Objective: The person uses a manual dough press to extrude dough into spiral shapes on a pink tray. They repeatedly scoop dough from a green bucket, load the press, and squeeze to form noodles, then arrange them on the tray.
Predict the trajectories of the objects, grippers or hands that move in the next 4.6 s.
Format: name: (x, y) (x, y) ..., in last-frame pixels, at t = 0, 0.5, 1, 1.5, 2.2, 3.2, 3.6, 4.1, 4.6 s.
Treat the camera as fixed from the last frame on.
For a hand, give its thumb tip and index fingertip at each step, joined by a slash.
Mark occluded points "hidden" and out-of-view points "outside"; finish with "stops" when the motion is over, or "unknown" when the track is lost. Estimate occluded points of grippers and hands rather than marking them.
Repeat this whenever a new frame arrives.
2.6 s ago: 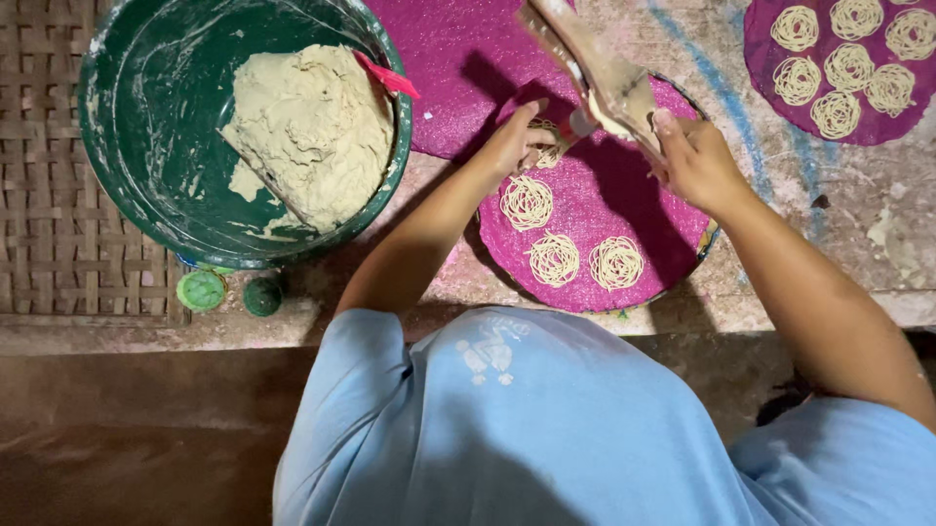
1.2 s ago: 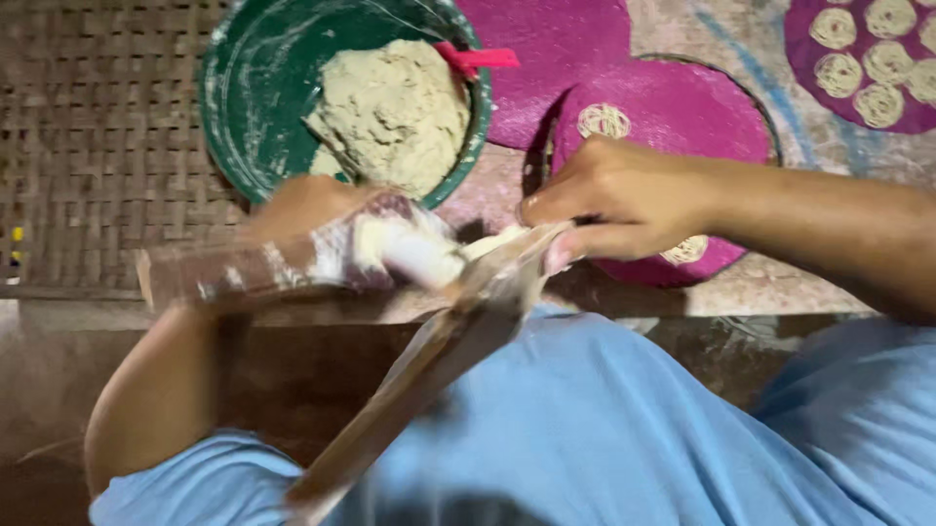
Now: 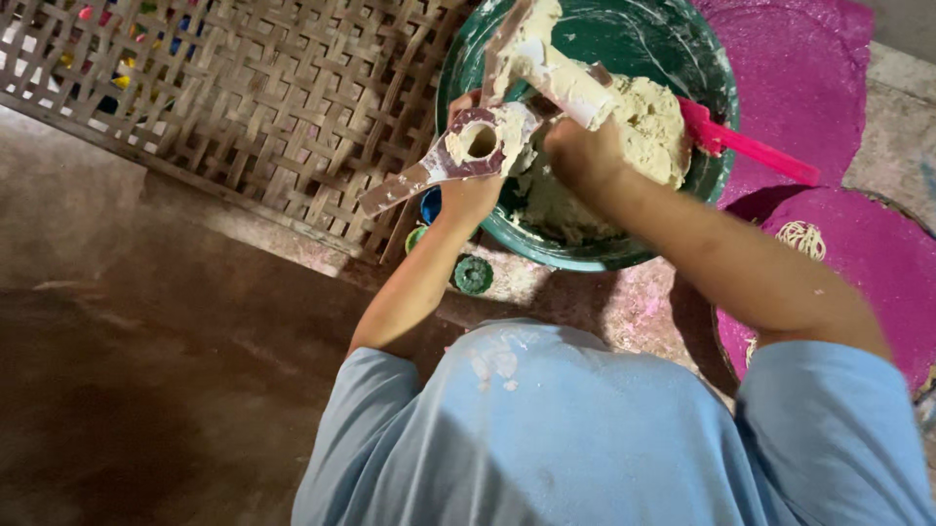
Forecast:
wooden dough press: (490, 124) (490, 125) (487, 109) (585, 149) (543, 87) (567, 135) (570, 135) (537, 98) (528, 82)
flat wooden spatula: hidden hidden (609, 190) (618, 173) (631, 149) (623, 177) (600, 169) (546, 107) (578, 144)
left hand: (512, 136)/(489, 103) (512, 130)/(500, 105) (494, 118)/(475, 74) (588, 192)/(602, 135) (561, 116)/(556, 41) (563, 183)/(561, 141) (571, 179)/(577, 140) (557, 138)/(546, 89) (538, 100)/(539, 46)
right hand: (567, 155)/(567, 147) (580, 221)/(585, 207) (664, 200)/(649, 195) (677, 197)/(674, 188) (654, 201)/(648, 169) (704, 189)/(693, 171) (656, 179)/(650, 166) (627, 191)/(594, 140) (618, 194)/(613, 162)

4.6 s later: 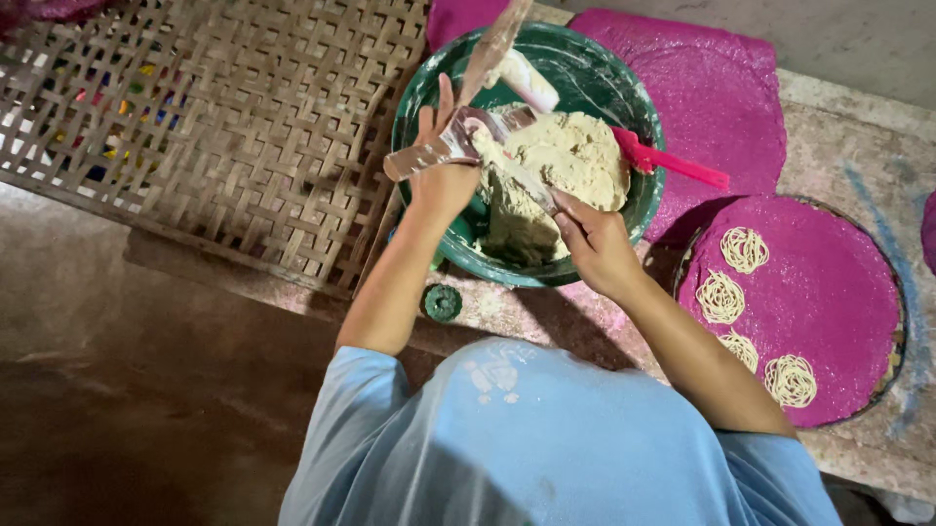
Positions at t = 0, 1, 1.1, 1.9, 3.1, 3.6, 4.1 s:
wooden dough press: (471, 124) (714, 272) (730, 298) (834, 360) (857, 347) (818, 341) (784, 307)
flat wooden spatula: (521, 174) (550, 190) stops
round woven tray with pink liner: (790, 310) (790, 310) (790, 310) (790, 310) (758, 304) (806, 308) (806, 308)
left hand: (483, 139)/(475, 93) (607, 306)/(625, 287) (629, 339)/(659, 289) (778, 374)/(794, 348) (665, 329)/(636, 274) (748, 240)/(800, 221) (708, 201)/(731, 202)
right hand: (560, 214)/(552, 186) (834, 251)/(798, 159) (919, 282)/(855, 187) (884, 456)/(833, 375) (854, 434)/(804, 373) (876, 399)/(791, 416) (838, 353)/(803, 393)

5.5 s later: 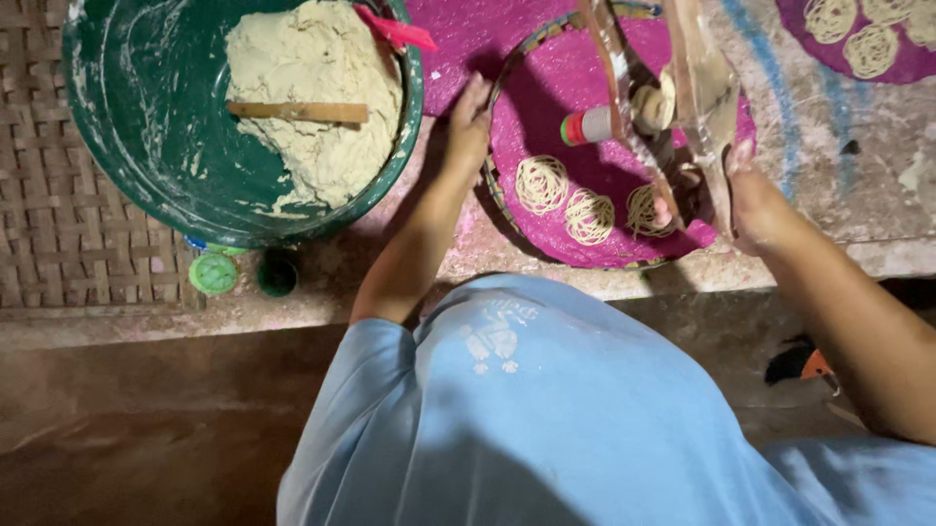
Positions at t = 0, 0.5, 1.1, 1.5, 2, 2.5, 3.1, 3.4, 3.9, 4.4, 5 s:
wooden dough press: (673, 110) (606, 161) (698, 142) (817, 163) (694, 164) (585, 153) (587, 152) (598, 127) (652, 112) (685, 143) (666, 136)
round woven tray with pink liner: (617, 134) (633, 148) (659, 148) (641, 141) (632, 160) (630, 153) stops
left hand: (487, 105)/(479, 60) (463, 79)/(528, 47) (549, 126)/(504, 76) (535, 147)/(537, 113) (527, 106)/(527, 49) (447, 59)/(479, 71) (454, 59)/(481, 71) (469, 26)/(513, 27) (542, 162)/(540, 104) (562, 20)/(599, 55) (540, 31)/(574, 62)
right hand: (739, 138)/(677, 153) (684, 192)/(659, 225) (771, 169)/(728, 204) (907, 210)/(794, 223) (762, 203)/(684, 236) (640, 180)/(650, 219) (644, 177)/(656, 224) (655, 149)/(653, 176) (702, 144)/(680, 185) (737, 164)/(733, 212) (721, 153)/(719, 201)

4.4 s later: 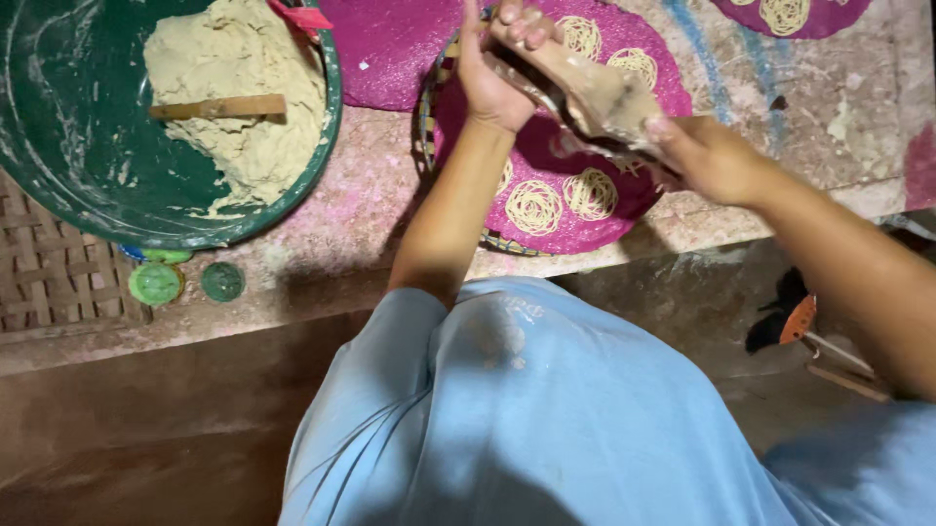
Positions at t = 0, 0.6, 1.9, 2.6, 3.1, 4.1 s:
wooden dough press: (600, 105) (583, 101) (600, 45) (575, 45) (597, 22) (407, 335)
left hand: outside/(501, 24) (447, 8)/(483, 35) outside outside outside/(563, 36) (425, 288)/(447, 266)
right hand: (653, 121)/(662, 172) (635, 112)/(645, 162) (654, 51)/(664, 102) (628, 50)/(638, 95) (655, 33)/(648, 60) (493, 327)/(514, 283)

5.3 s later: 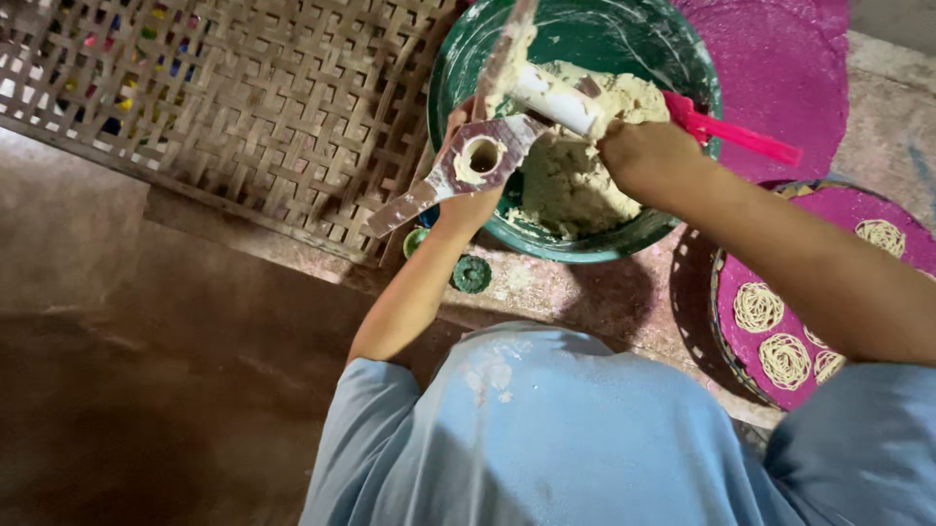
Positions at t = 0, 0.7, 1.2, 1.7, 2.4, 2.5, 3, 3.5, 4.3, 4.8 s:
wooden dough press: (490, 134) (493, 142) (578, 157) (516, 108) (542, 92) (542, 94) (527, 134) (508, 110) (710, 208) (764, 389)
flat wooden spatula: hidden hidden (661, 190) (644, 137) (591, 162) (613, 155) (647, 147) (606, 143) (550, 143) (550, 143)
left hand: (511, 140)/(483, 91) (516, 146)/(500, 113) (559, 178)/(562, 116) (531, 147)/(517, 99) (562, 105)/(560, 23) (546, 115)/(512, 38) (548, 163)/(559, 106) (515, 145)/(503, 105) (639, 275)/(666, 252) (716, 386)/(747, 349)
right hand: (623, 158)/(622, 153) (628, 237)/(602, 232) (697, 191)/(674, 184) (701, 186)/(690, 154) (622, 199)/(619, 161) (650, 195)/(639, 170) (697, 153)/(699, 153) (646, 173)/(651, 153) (860, 180)/(795, 93) (865, 468)/(866, 465)

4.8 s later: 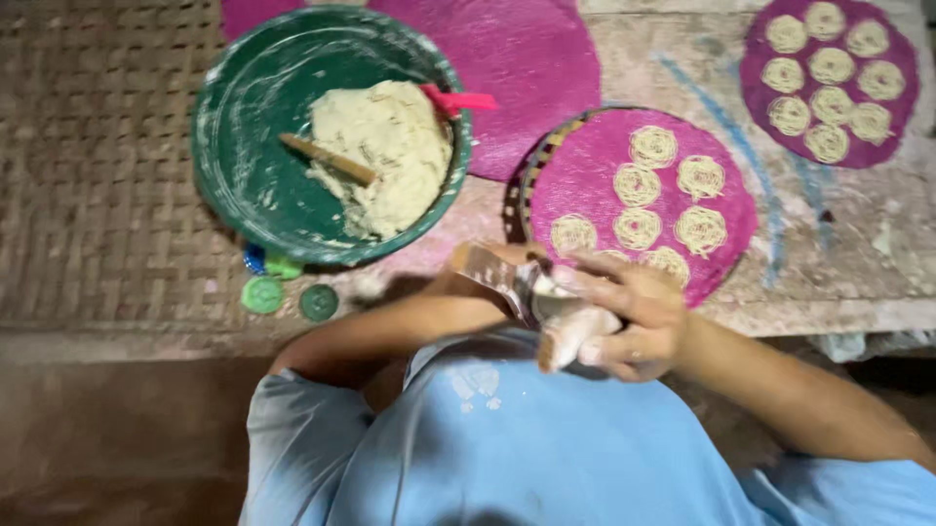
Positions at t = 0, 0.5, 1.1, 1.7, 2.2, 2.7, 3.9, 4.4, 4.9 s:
wooden dough press: (544, 304) (681, 219) (699, 229) (655, 208) (647, 194) (653, 185) (612, 153) (617, 149) (635, 137)
left hand: (537, 318)/(552, 276) (608, 232)/(621, 198) (542, 207)/(517, 168) (559, 104)/(590, 108) (559, 96)/(577, 111) (565, 76)/(602, 90) (526, 74)/(548, 83) (529, 74)/(551, 82) (564, 98)/(589, 135)
right hand: (597, 337)/(586, 334) (720, 317)/(680, 255) (752, 294)/(684, 275) (721, 247)/(714, 291) (695, 224)/(692, 274) (702, 216)/(687, 256) (658, 174)/(659, 222) (662, 167)/(666, 216) (678, 156)/(674, 194)

